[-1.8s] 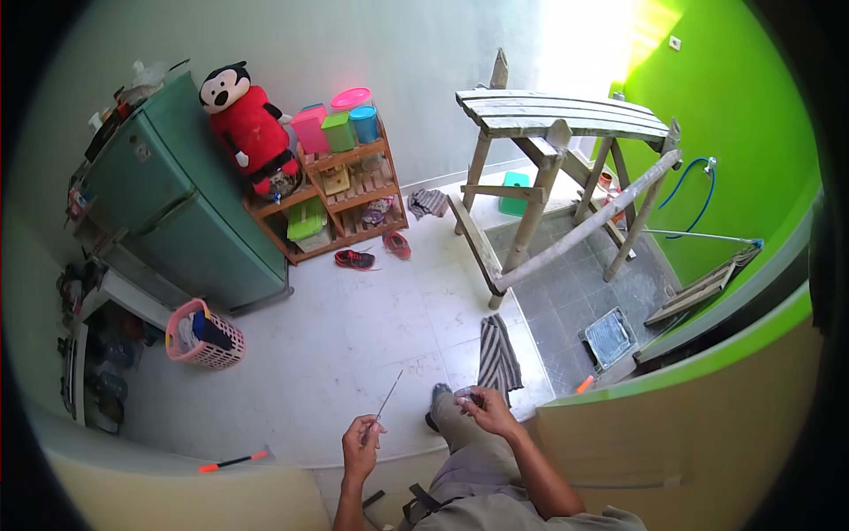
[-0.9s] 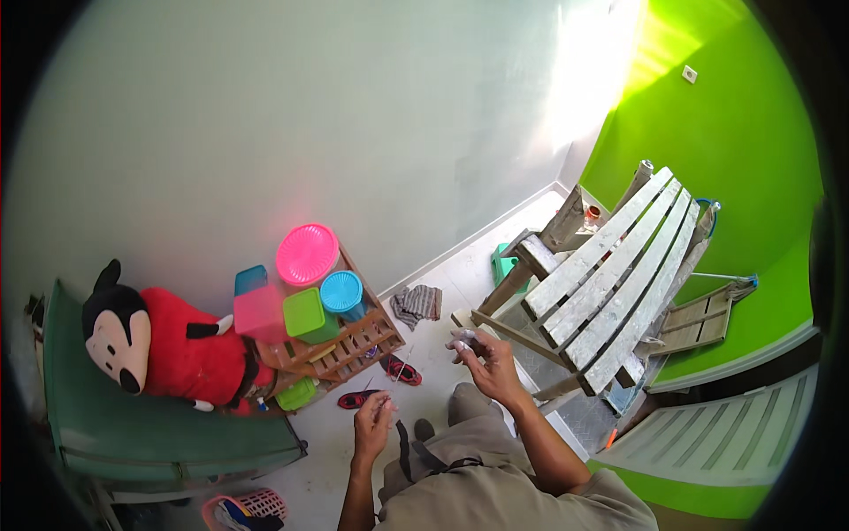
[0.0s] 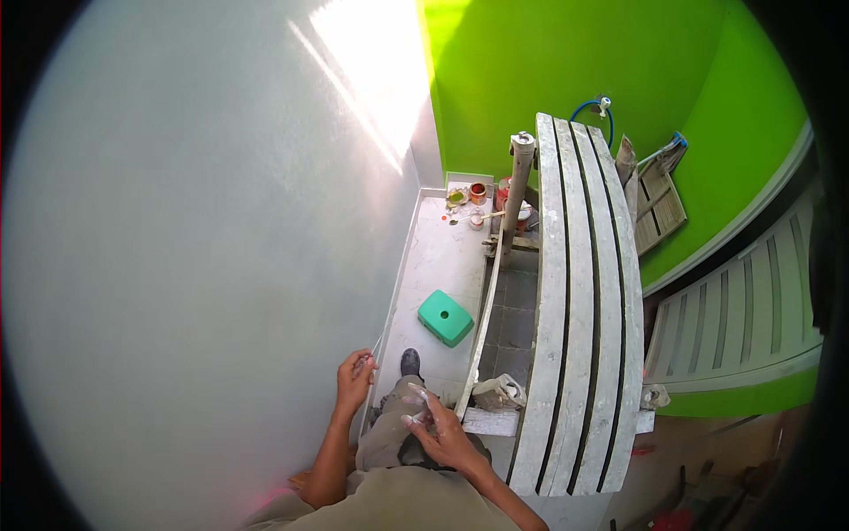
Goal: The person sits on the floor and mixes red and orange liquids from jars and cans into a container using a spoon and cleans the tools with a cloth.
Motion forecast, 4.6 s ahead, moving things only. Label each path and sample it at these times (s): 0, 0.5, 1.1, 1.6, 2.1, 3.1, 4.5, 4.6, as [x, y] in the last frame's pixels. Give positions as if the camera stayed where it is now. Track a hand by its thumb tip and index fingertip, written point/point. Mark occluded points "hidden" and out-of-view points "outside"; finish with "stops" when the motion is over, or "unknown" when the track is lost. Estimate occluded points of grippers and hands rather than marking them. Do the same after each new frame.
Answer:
thin metal needle rod: [374, 346] [377, 289] [378, 241] [423, 188] [459, 170] [471, 193] stops
left hand: [369, 358]/[371, 351] [358, 303]/[360, 301] [357, 253]/[359, 252] [409, 190]/[409, 192] [449, 170]/[450, 171] [463, 191]/[469, 192] stops
right hand: [405, 421]/[413, 387] [447, 288]/[453, 284] [421, 205]/[422, 204] [471, 176]/[475, 179] [480, 189]/[480, 191] [498, 164]/[499, 161] [498, 176]/[498, 175] [497, 176]/[498, 175]

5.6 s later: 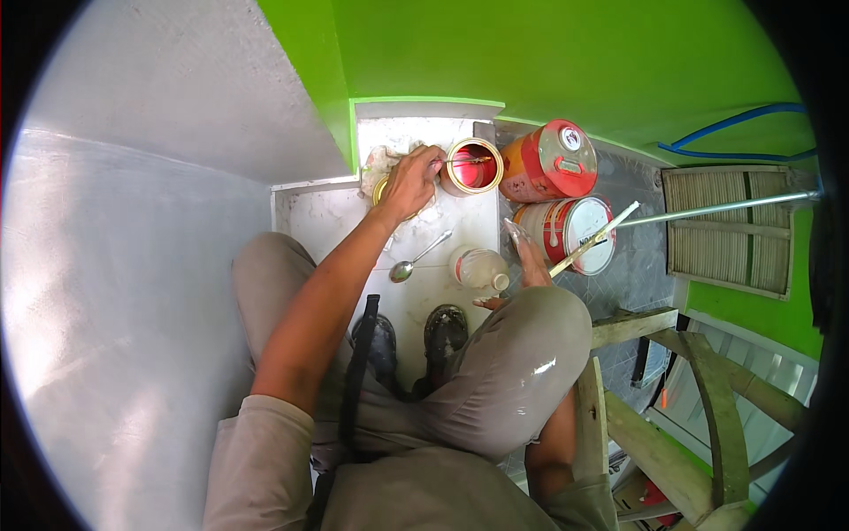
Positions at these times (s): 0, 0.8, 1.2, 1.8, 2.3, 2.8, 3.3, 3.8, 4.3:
clear plastic bottle: [479, 269] [479, 269] [481, 265] [483, 226] stops
right hand: [485, 294]/[507, 229] [477, 294]/[514, 243] [476, 287]/[526, 237] [480, 246]/[520, 183] [486, 170]/[489, 157] [484, 161]/[488, 157] [481, 162]/[487, 162] [484, 170]/[491, 166] [495, 163]/[510, 157]

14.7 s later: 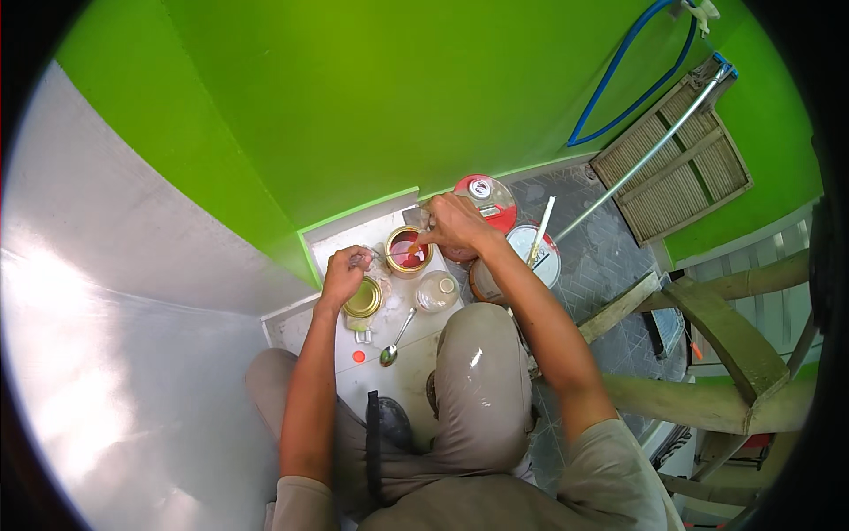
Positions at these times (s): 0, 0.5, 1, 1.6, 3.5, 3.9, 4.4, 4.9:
thin metal needle rod: [385, 256] [383, 256] [380, 253] [376, 257] [395, 252] [405, 252] [397, 242] [402, 243]
right hand: [420, 239]/[434, 221] [423, 235]/[439, 219] [425, 239]/[444, 217] [421, 243]/[436, 224] [407, 290]/[401, 288] [384, 299]/[390, 281] [384, 298]/[385, 291] [382, 302]/[388, 292]

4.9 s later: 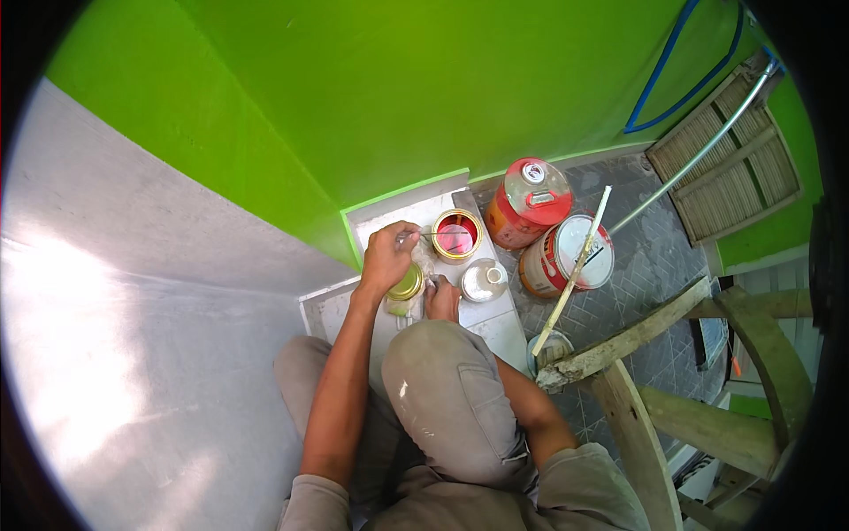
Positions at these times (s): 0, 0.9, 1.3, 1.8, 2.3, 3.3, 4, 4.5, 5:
thin metal needle rod: [438, 234] [411, 245] [416, 249] [409, 251] [420, 245] [420, 245] hidden hidden hidden
small open gold-rimmed tin can: [456, 234] [456, 234] [456, 234] [456, 234] [456, 234] [455, 234] [451, 217] [455, 230] [459, 235]
left hand: [415, 235]/[414, 231] [381, 241]/[384, 235] [386, 251]/[387, 245] [393, 259]/[380, 253] [433, 274]/[411, 233] [473, 257]/[440, 219] [468, 238]/[429, 192] [462, 255]/[434, 202] [463, 257]/[440, 205]
right hand: [426, 288]/[432, 278] [454, 358]/[448, 338] [457, 355]/[450, 335] [491, 276]/[490, 253] [530, 277]/[544, 257] [508, 312]/[527, 279] [462, 309]/[517, 274] [459, 296]/[514, 262] [463, 289]/[512, 257]

